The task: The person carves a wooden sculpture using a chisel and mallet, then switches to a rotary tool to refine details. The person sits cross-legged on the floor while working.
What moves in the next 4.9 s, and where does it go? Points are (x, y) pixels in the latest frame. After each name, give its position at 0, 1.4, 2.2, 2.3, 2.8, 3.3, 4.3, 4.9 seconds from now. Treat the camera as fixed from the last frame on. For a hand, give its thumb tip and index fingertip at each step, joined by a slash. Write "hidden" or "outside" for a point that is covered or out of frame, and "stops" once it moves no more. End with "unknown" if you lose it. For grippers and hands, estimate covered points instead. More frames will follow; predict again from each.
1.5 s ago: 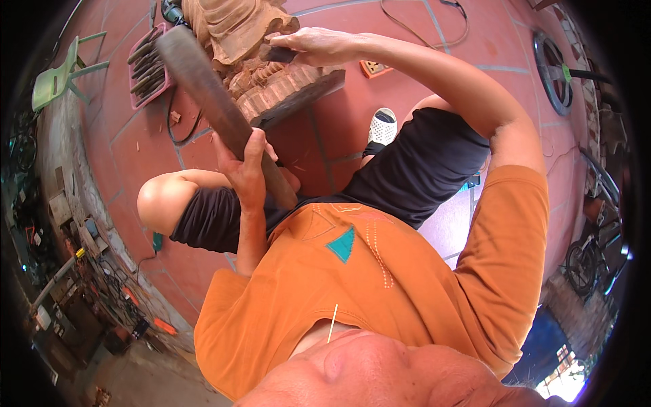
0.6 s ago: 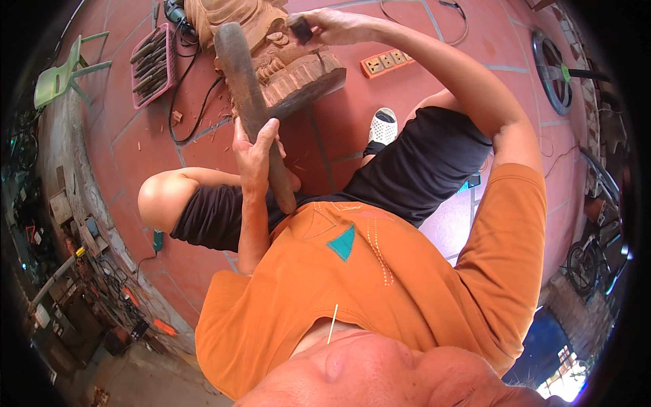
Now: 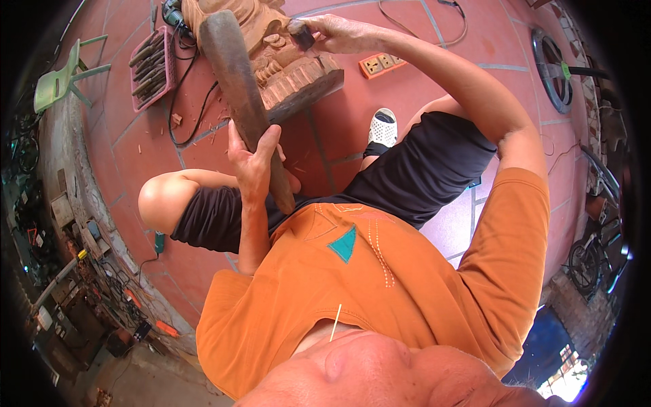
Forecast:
long wooden mallet: (250, 110) (259, 109) (228, 114) (251, 111) (270, 115) (243, 120) (259, 118) (245, 119)
dark-handled chisel: (302, 37) (286, 57) (282, 58) (281, 59) (286, 60) (281, 58) (276, 64) (295, 47)
left hand: (274, 126)/(258, 115) (282, 125)/(262, 110) (266, 123)/(248, 114) (283, 124)/(266, 114) (285, 125)/(272, 120) (263, 123)/(255, 118) (276, 121)/(268, 121) (265, 122)/(257, 120)
right hand: (303, 55)/(285, 41) (302, 65)/(268, 45) (301, 65)/(267, 49) (299, 69)/(269, 53) (297, 72)/(273, 57) (295, 68)/(271, 56) (290, 71)/(274, 63) (305, 57)/(283, 48)

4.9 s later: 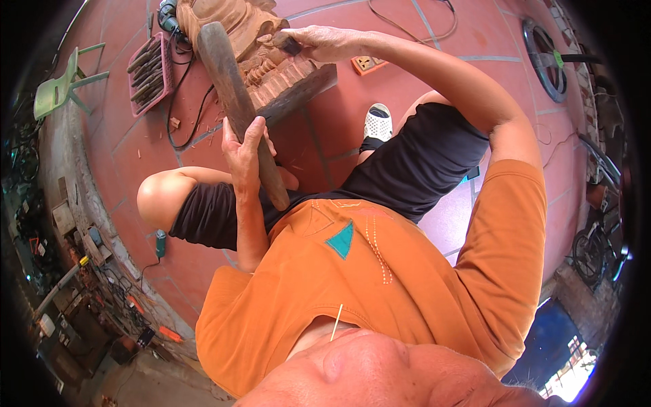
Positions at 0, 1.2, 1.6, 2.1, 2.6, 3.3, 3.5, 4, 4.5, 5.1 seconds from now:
long wooden mallet: (241, 114) (240, 114) (262, 113) (261, 113) (245, 116) (256, 112) (256, 112) (230, 91) (287, 43) (282, 41)
dark-handled chisel: (289, 45) (283, 57) (282, 60) (280, 57) (297, 32) (329, 31) (330, 32) (336, 34) (336, 36) (352, 48)
left hand: (260, 116)/(253, 114) (261, 119)/(251, 117) (275, 117)/(268, 113) (278, 119)/(268, 115) (263, 118)/(255, 115) (274, 115)/(265, 111) (274, 116)/(266, 114) (255, 90)/(238, 66) (314, 55)/outside (309, 53)/outside
right hand: (299, 54)/(277, 46) (295, 62)/(264, 46) (294, 63)/(263, 55) (291, 64)/(266, 53) (297, 53)/(289, 40) (317, 36)/(317, 31) (319, 37)/(318, 32) (325, 38)/(323, 30) (323, 40)/(325, 30) (343, 47)/(349, 38)

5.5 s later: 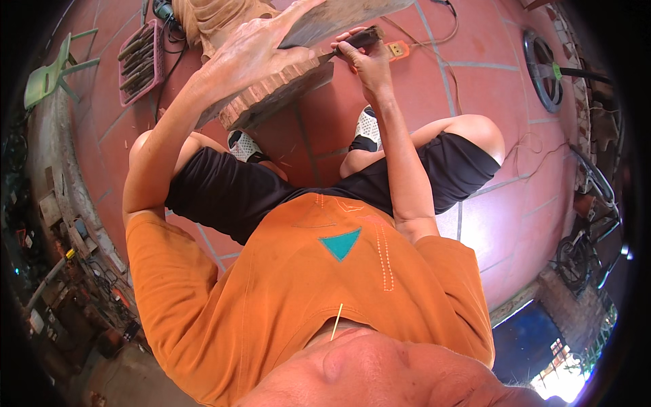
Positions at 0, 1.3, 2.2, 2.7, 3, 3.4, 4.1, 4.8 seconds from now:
dark-handled chisel: (352, 44) (349, 44) (340, 42) (338, 41) stops
right hand: (339, 43)/(349, 33) (333, 43)/(345, 25) (325, 44)/(334, 28) (319, 45)/(330, 34) (317, 43)/(329, 33) (332, 34)/(336, 29) (319, 37)/(329, 26) (330, 31)/(335, 25)

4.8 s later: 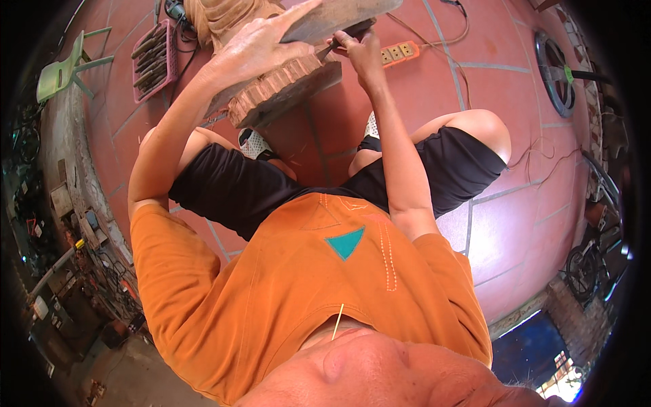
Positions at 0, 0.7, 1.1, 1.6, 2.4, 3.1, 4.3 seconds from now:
long wooden mallet: (288, 36) (266, 26) (263, 23) (260, 18) (260, 26) (244, 26) (238, 30)
dark-handled chisel: (346, 37) (343, 32) (337, 28) (331, 25) (349, 34) (355, 37) (360, 36)
left hand: (307, 50)/outside (296, 35)/outside (298, 27)/outside (300, 22)/outside (287, 33)/outside (279, 30)/outside (267, 33)/outside
right hand: (337, 31)/(342, 25) (333, 29)/(340, 22) (324, 32)/(334, 23) (316, 32)/(332, 18) (334, 30)/(339, 27) (335, 44)/(348, 46) (359, 21)/(360, 23)

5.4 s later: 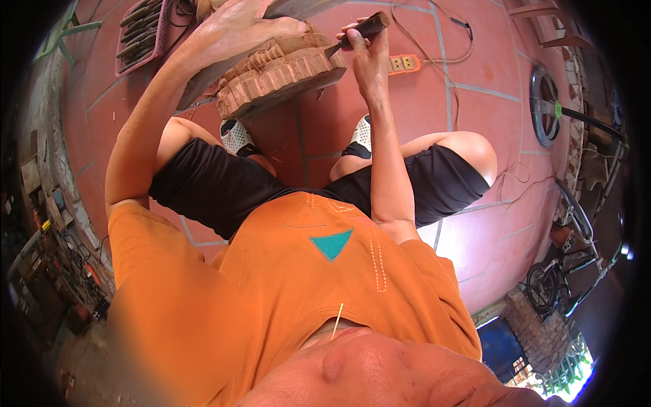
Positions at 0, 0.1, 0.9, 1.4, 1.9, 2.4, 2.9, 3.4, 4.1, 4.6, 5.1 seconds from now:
long wooden mallet: (269, 16) (270, 16) (310, 5) (331, 17) (313, 14) (287, 25) (278, 29) (287, 29) (297, 30) (280, 29) (263, 26)
dark-handled chisel: (356, 35) (356, 35) (347, 32) (348, 31) (342, 30) (350, 33) (354, 33) (348, 33) (348, 32) (359, 44) (357, 37)
left hand: (296, 27)/outside (301, 27)/outside (345, 23)/outside (354, 38)/outside (328, 36)/outside (311, 40)/outside (315, 33)/outside (322, 38)/outside (332, 43)/outside (308, 41)/outside (272, 40)/outside
right hand: (350, 29)/(357, 21) (350, 29)/(356, 21) (338, 31)/(346, 24) (337, 28)/(348, 22) (329, 31)/(343, 24) (341, 30)/(348, 23) (345, 31)/(352, 22) (336, 35)/(343, 27) (336, 33)/(346, 17) (360, 34)/(363, 31) (342, 40)/(353, 31)

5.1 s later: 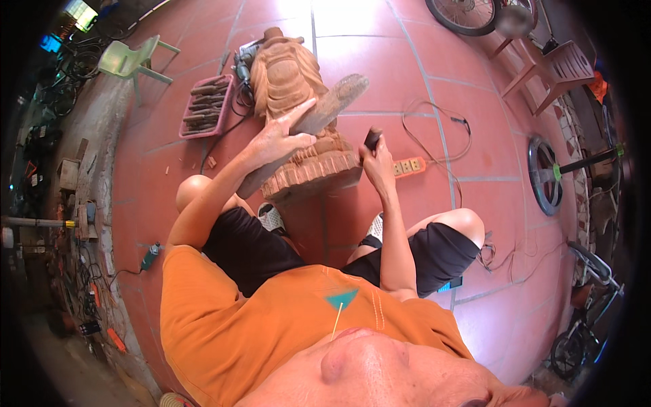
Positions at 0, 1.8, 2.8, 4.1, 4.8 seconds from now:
long wooden mallet: (305, 128) (169, 222) (241, 217) (233, 215) (233, 215)
dark-handled chisel: (371, 142) (302, 165) (316, 160) (324, 152) (330, 156)
left hand: (311, 139)/(313, 99) (177, 214)/(167, 202) (250, 211)/(233, 202) (202, 239)/(197, 236) (157, 260)/(154, 257)
right hand: (360, 145)/(369, 137) (299, 172)/(297, 161) (312, 167)/(309, 154) (323, 163)/(319, 152) (327, 166)/(327, 159)

